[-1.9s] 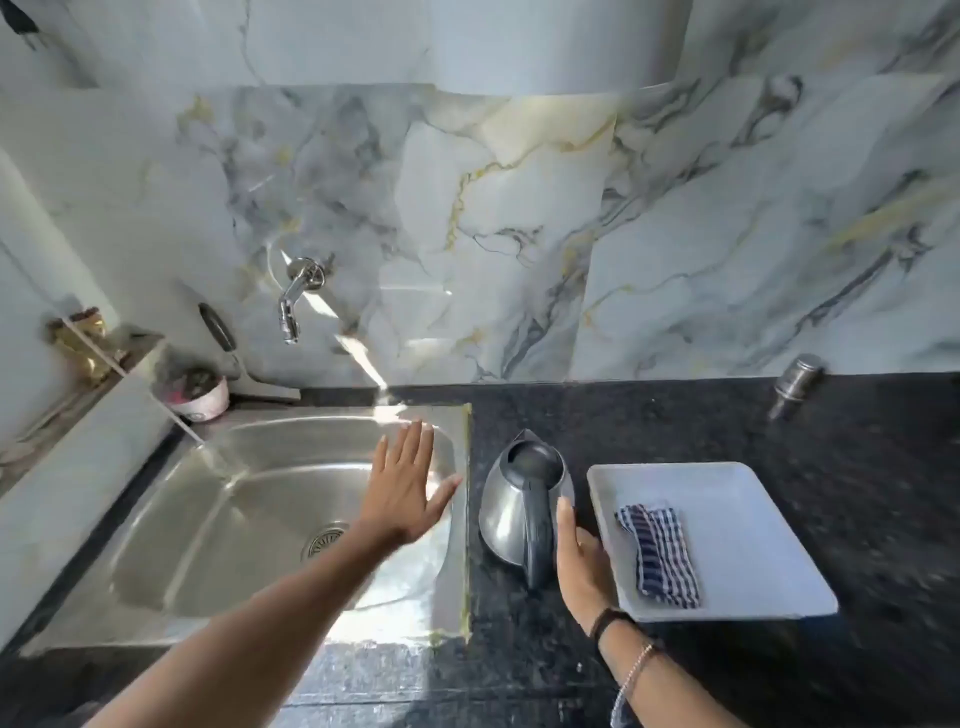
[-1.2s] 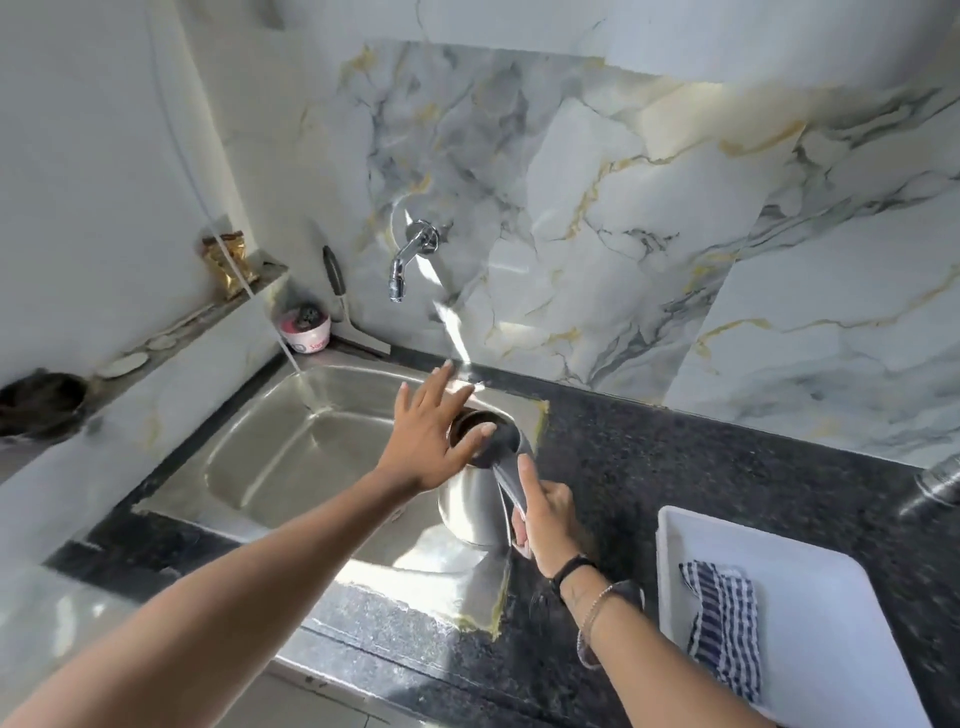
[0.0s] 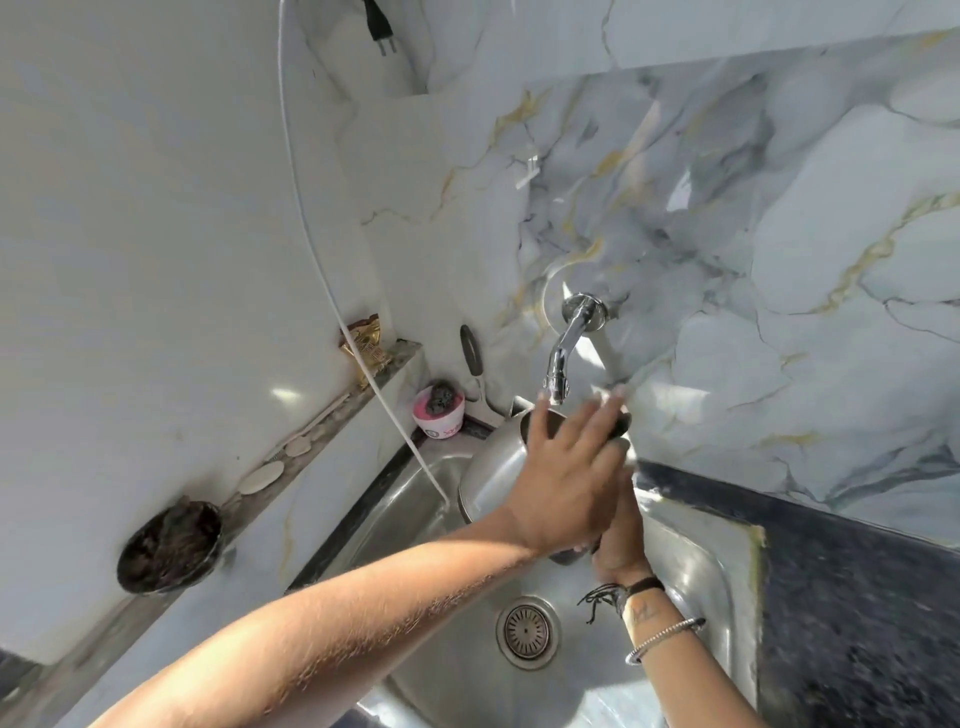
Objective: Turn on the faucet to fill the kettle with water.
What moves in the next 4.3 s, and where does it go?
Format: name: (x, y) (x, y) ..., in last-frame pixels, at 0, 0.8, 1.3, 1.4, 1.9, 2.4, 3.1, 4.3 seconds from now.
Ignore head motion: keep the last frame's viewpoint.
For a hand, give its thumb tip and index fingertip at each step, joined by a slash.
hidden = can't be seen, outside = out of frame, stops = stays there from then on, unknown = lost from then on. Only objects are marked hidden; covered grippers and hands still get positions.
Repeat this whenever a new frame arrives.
stainless steel kettle with black handle: (507, 473) (539, 469) (544, 472) (544, 472) (544, 476) (546, 477) (547, 481) (550, 485)
left hand: (615, 469)/(616, 445) (567, 399)/(564, 397) (526, 342)/(516, 271) (523, 342)/(504, 272) (516, 360)/(501, 294) (515, 367)/(500, 306) (522, 372)/(508, 310) (536, 391)/(528, 341)
right hand: (612, 467)/(581, 475) (623, 451)/(571, 463) (621, 442)/(579, 453) (623, 442)/(586, 462) (625, 445)/(587, 482) (630, 448)/(590, 473) (629, 445)/(583, 462) (626, 447)/(581, 470)

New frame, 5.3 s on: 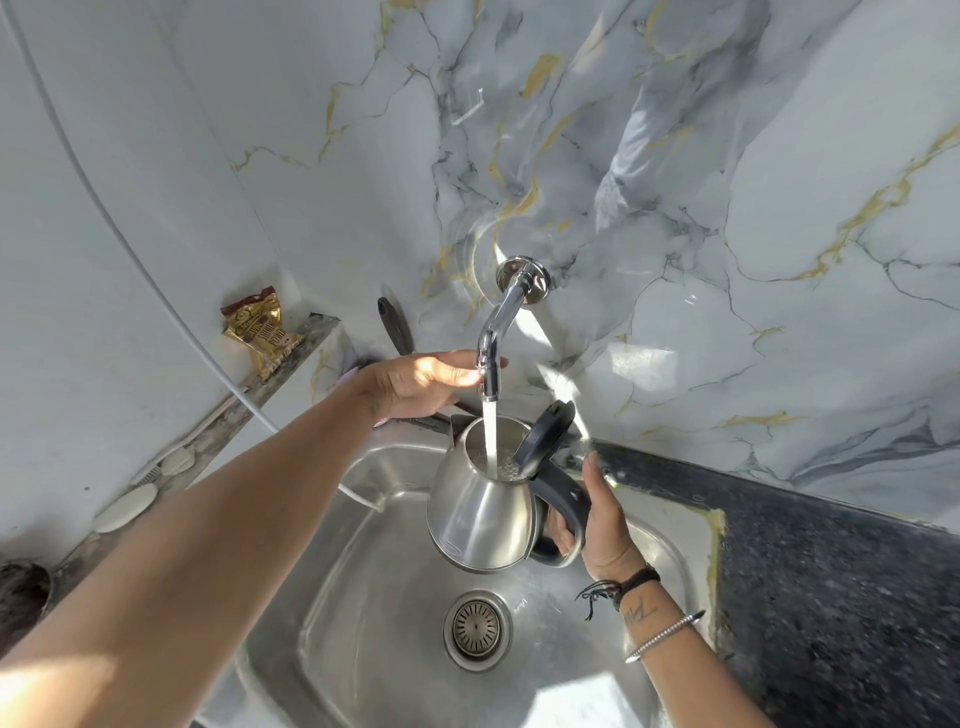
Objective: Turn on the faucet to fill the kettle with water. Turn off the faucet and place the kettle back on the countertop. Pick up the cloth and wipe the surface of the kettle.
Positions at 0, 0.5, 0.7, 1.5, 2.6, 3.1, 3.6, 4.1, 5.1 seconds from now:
stainless steel kettle with black handle: (492, 498) (490, 501) (504, 516) outside outside outside outside outside outside
left hand: (490, 392)/(512, 378) (512, 375)/(481, 364) (504, 375)/(486, 354) outside/(900, 651) outside outside outside outside outside
right hand: (583, 450)/(546, 517) (582, 453)/(530, 480) (608, 468)/(546, 497) outside outside outside outside outside outside

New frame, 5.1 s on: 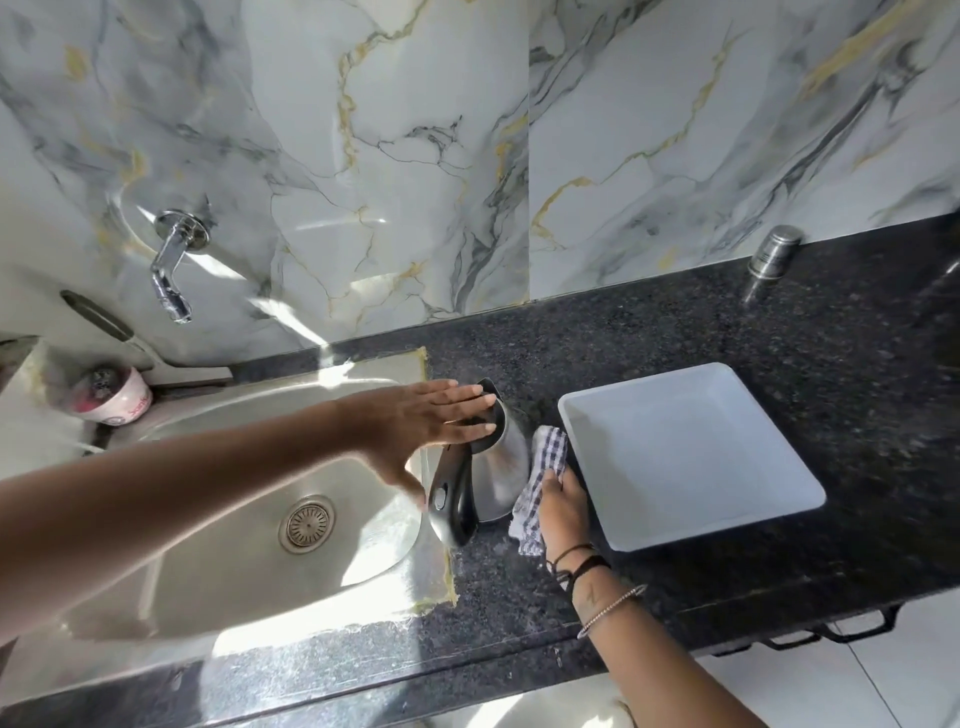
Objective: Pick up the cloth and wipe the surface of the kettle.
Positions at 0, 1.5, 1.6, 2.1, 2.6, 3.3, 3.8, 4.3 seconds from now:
stainless steel kettle with black handle: (485, 462) (468, 446) (465, 445) (458, 430) (447, 442) (456, 434) (474, 442) (476, 439)
blue and white checkered cloth: (540, 483) (514, 478) (511, 461) (479, 471) (464, 483) (462, 464) (615, 440) (671, 459)
left hand: (438, 499)/(494, 423) (462, 423)/(473, 390) (464, 421)/(476, 389) (468, 387)/(474, 379) (461, 411)/(477, 399) (484, 398)/(484, 381) (478, 396)/(485, 386) (465, 418)/(464, 380)
right hand: (547, 474)/(544, 462) (523, 467)/(535, 446) (514, 463)/(528, 438) (494, 512)/(452, 474) (449, 549)/(432, 480) (458, 504)/(430, 464) (649, 473)/(637, 427) (597, 442)/(616, 407)

